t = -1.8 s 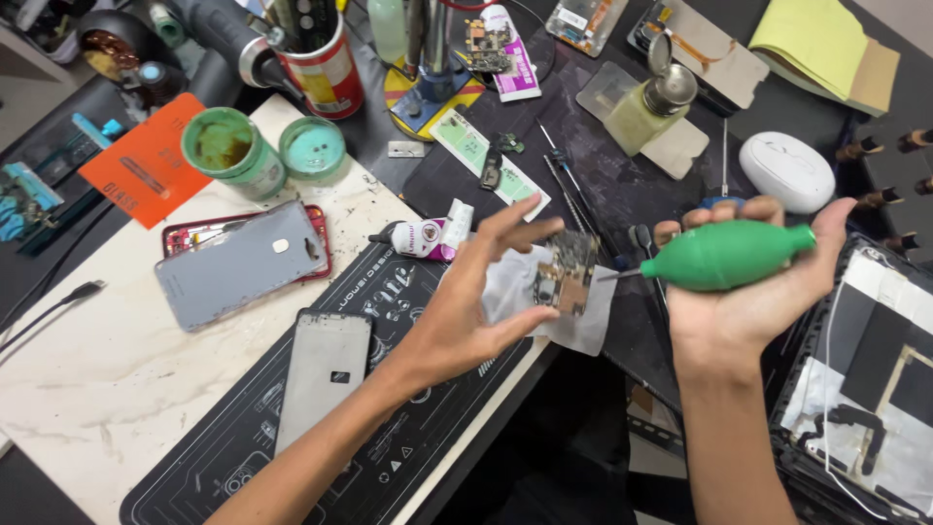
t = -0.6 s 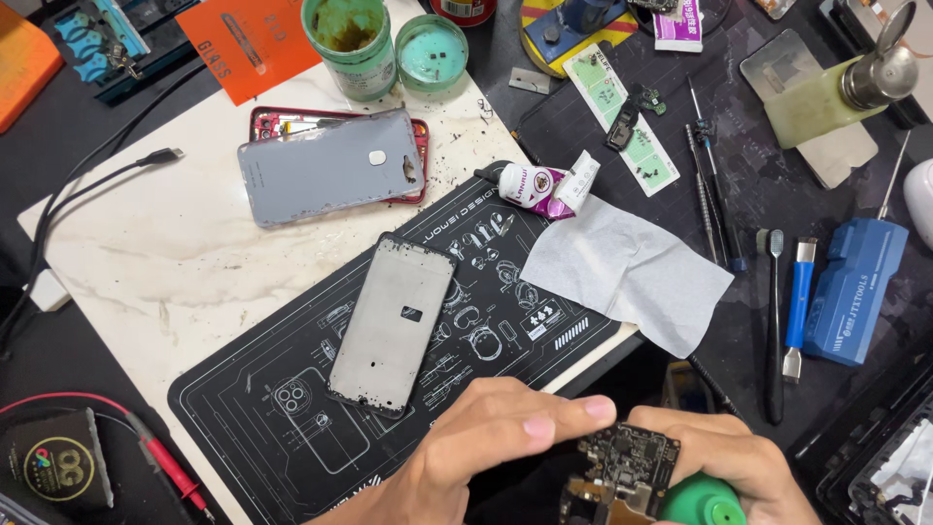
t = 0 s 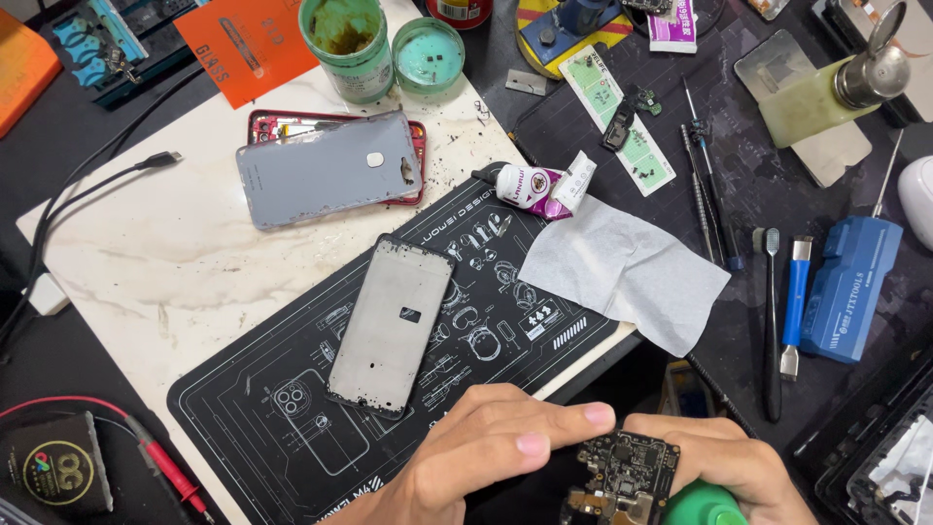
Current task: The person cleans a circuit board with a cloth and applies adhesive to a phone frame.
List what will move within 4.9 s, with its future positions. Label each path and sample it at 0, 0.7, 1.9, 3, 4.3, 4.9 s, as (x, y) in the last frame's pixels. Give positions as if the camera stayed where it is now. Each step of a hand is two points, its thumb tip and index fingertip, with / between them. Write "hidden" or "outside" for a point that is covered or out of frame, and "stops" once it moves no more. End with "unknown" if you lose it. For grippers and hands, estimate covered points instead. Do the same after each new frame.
small phone circuit board: (624, 483) (647, 519) (670, 284) (642, 266) (657, 270) (666, 327)
green rubber air blower: (703, 509) outside (863, 351) (756, 206) stops
blue-handled cleaning brush: (796, 305) (796, 305) (796, 305) (776, 301) outside outside
left hand: outside/(530, 443) outside/(536, 463) (626, 319)/(686, 246) (603, 305)/(652, 243) (618, 301)/(654, 243) (634, 358)/(662, 301)
right hand: (696, 499)/(661, 502) outside (868, 369)/(932, 281) (763, 282)/(800, 282) outside outside

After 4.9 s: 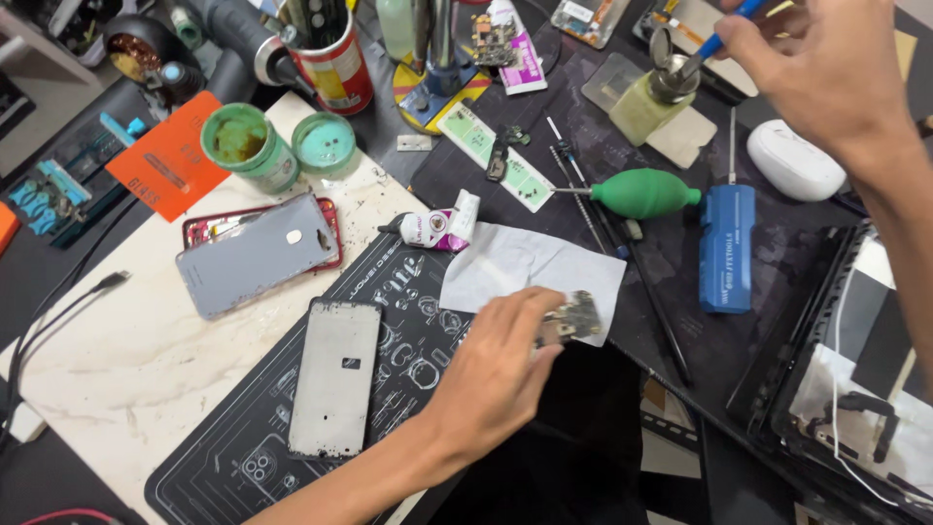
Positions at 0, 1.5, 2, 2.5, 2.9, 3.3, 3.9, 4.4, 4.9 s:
small phone circuit board: (569, 319) (654, 331) (654, 336) (642, 325) (644, 323) (641, 326) (646, 327) stops
blue-handled cleaning brush: (726, 29) (813, 64) (819, 303) (731, 327) (718, 330) (720, 324) (724, 334) (721, 329) (728, 332)
left hand: (553, 353)/(556, 298) (625, 352)/(652, 306) (625, 353)/(653, 296) (625, 351)/(626, 287) (627, 343)/(628, 294) (625, 343)/(627, 296) stops
right hand: (738, 35)/(743, 20) (856, 53)/(838, 54) (804, 311)/(791, 285) (707, 339)/(705, 315) (683, 343)/(684, 326) (682, 336)/(686, 321) (688, 340)/(689, 326) stops

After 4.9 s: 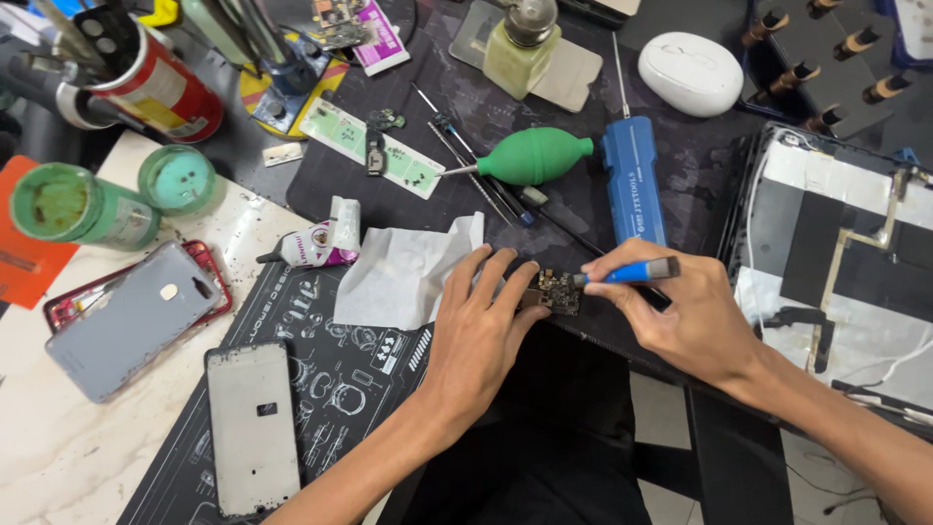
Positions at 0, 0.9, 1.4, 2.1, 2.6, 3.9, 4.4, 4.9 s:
blue-handled cleaning brush: (630, 273) (620, 292) (612, 280) (625, 279) (614, 292) (628, 280) (607, 282) (609, 291)
right hand: (598, 287)/(592, 276) (591, 303)/(585, 295) (582, 303)/(579, 293) (595, 294)/(594, 283) (587, 309)/(583, 294) (598, 301)/(590, 284) (599, 303)/(573, 283) (596, 308)/(571, 287)

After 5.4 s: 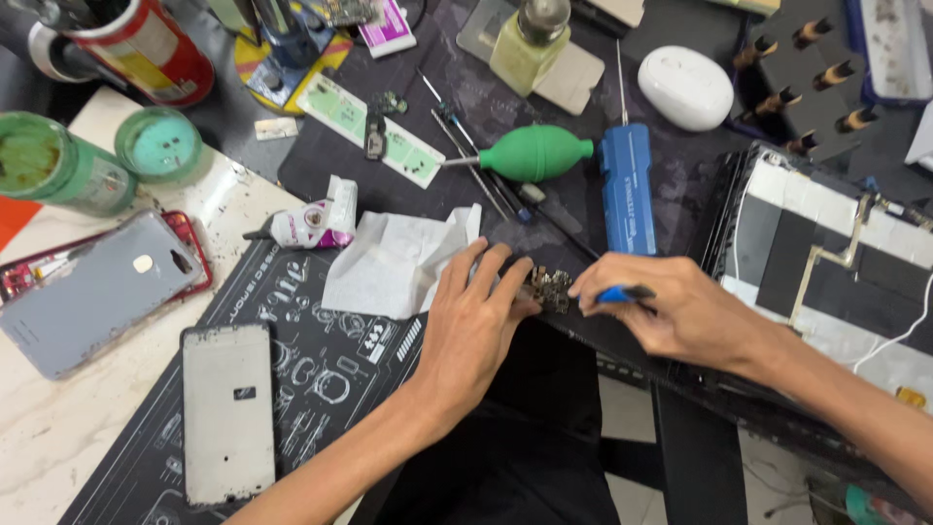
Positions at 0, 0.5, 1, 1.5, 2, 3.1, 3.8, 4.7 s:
small phone circuit board: (547, 289) (544, 290) (546, 291) (547, 291) (545, 292) (422, 268) (419, 262) hidden
blue-handled cleaning brush: (614, 295) (605, 296) (608, 302) (618, 285) (611, 276) (579, 248) stops
white cleaning cloth: (397, 262) (397, 262) (397, 262) (397, 262) (397, 262) (397, 262) (449, 271) (445, 305)
left hand: (527, 308)/(523, 262) (527, 310)/(522, 264) (530, 311)/(525, 265) (530, 312)/(524, 264) (530, 310)/(522, 263) (422, 301)/(386, 247) (418, 294)/(391, 233) (423, 328)/(415, 269)
right hand: (601, 312)/(580, 296) (588, 311)/(570, 296) (596, 316)/(579, 308) (596, 305)/(579, 291) (584, 294)/(571, 278) (518, 303)/(534, 274) (534, 242)/(539, 256) (495, 264)/(486, 265)

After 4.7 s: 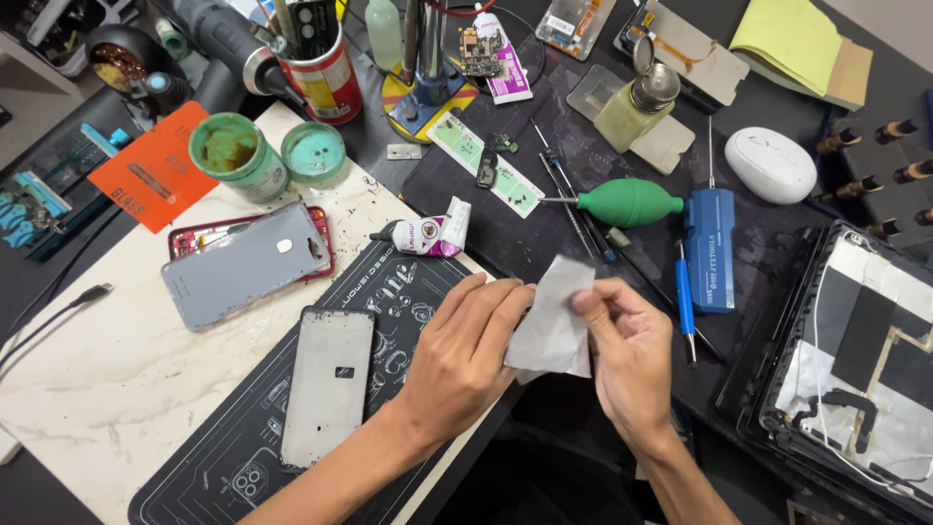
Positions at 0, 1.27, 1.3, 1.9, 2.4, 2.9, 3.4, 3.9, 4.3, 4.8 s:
small phone circuit board: hidden hidden hidden hidden hidden hidden (530, 283) (541, 292) (544, 295) (545, 302)
white cleaning cloth: (554, 321) (549, 335) (547, 335) (545, 325) (543, 318) (533, 290) (635, 301) (622, 296) (600, 320) (582, 342)
left hand: (512, 343)/(526, 286) (508, 322)/(513, 281) (509, 319)/(513, 279) (504, 324)/(515, 282) (503, 328)/(505, 277) (493, 321)/(482, 260) (523, 316)/(494, 257) (529, 325)/(503, 264) (533, 330)/(510, 268) (526, 331)/(517, 283)
right hand: (583, 299)/(573, 299) (550, 301)/(546, 298) (550, 301)/(545, 299) (548, 300)/(544, 297) (553, 283)/(542, 286) (519, 361)/(565, 253) (675, 270)/(636, 252) (655, 287)/(612, 259) (666, 297)/(614, 271) (568, 321)/(567, 295)

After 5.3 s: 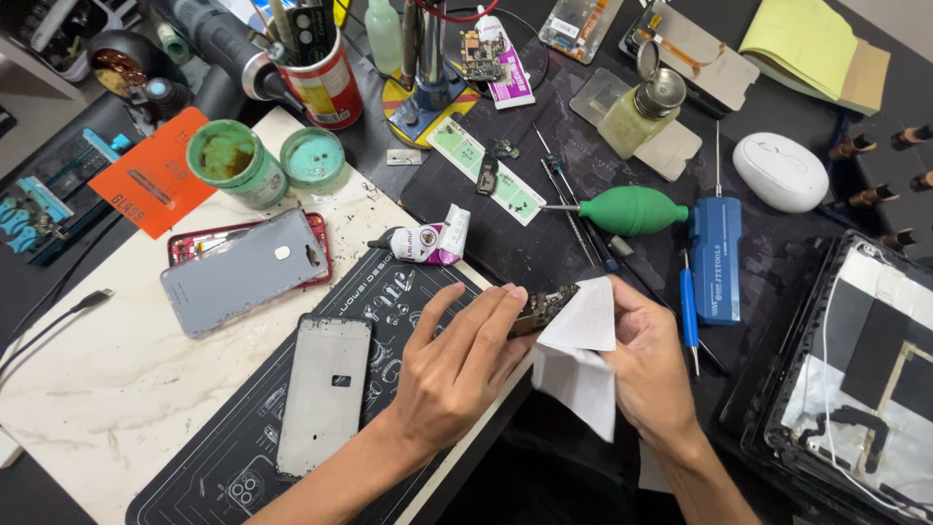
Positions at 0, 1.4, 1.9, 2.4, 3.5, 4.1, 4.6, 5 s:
small phone circuit board: (541, 309) (541, 308) (538, 319) (562, 320) (569, 336) (578, 342) (576, 350) (580, 354)
white cleaning cloth: (579, 353) (581, 342) (574, 330) (620, 311) (641, 345) (649, 350) (646, 360) (647, 368)
left hand: (527, 337)/(516, 291) (532, 340)/(517, 294) (538, 344)/(526, 298) (547, 355)/(524, 291) (552, 365)/(536, 294) (556, 374)/(543, 295) (551, 369)/(545, 299) (554, 371)/(551, 299)
right hand: (567, 327)/(560, 302) (569, 317)/(559, 301) (575, 307)/(565, 299) (710, 272)/(607, 248) (673, 355)/(628, 313) (680, 357)/(632, 319) (684, 386)/(643, 340) (697, 390)/(648, 348)

